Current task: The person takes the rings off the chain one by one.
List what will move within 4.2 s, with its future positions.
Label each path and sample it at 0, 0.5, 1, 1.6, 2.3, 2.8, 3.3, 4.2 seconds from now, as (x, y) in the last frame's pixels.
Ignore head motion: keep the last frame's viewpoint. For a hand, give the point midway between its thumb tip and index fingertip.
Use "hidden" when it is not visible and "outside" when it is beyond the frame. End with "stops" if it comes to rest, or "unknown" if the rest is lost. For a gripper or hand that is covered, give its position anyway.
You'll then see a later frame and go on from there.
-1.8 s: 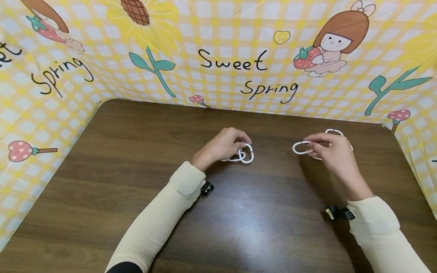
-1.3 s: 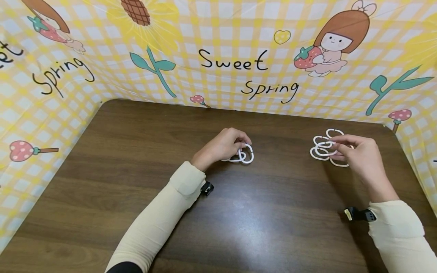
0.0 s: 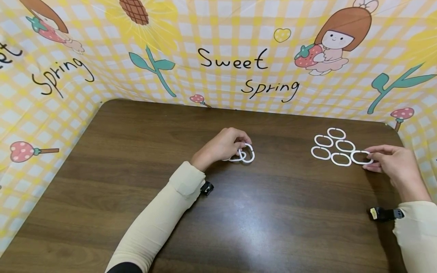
right hand: (357, 151) (358, 152) (357, 153) (347, 141) (305, 140) (277, 147) (262, 150) (247, 149)

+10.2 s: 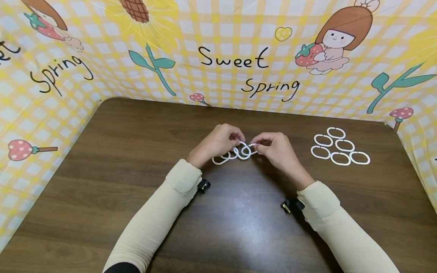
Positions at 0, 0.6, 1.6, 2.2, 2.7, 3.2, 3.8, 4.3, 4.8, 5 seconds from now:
white plastic C-ring: (250, 149) (248, 149) (253, 146) (266, 144) (285, 139) (298, 138) (304, 137) stops
right hand: (246, 146) (243, 145) (247, 143) (262, 140) (281, 134) (296, 133) (301, 133) stops

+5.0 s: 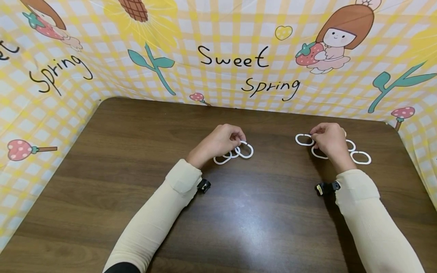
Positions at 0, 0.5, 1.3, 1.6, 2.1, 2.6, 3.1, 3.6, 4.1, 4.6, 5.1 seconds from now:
left hand: (234, 142) (234, 142) (233, 141) (232, 141) (232, 140) (231, 140) (227, 140) (225, 146) stops
right hand: (303, 135) (292, 134) (256, 137) (247, 140) (243, 142) stops

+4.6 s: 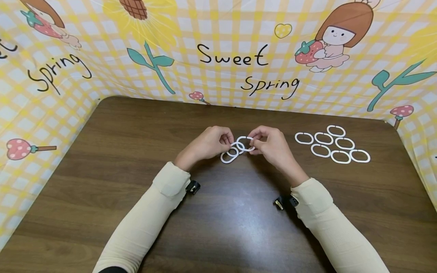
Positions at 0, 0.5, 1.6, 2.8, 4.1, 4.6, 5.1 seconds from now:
white plastic C-ring: (246, 144) (246, 144) (245, 149) (245, 153) stops

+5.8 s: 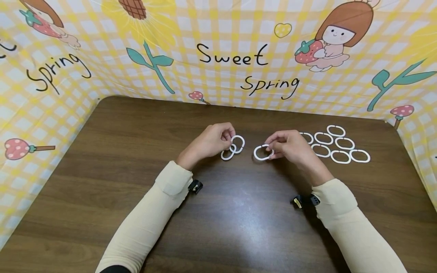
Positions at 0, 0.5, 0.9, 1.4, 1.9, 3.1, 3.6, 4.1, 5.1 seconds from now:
white plastic C-ring: (264, 152) (284, 147) (298, 146) (303, 150) stops
right hand: (259, 145) (280, 142) (294, 141) (299, 145) (298, 145) (274, 137) (252, 138) (240, 140) (238, 143)

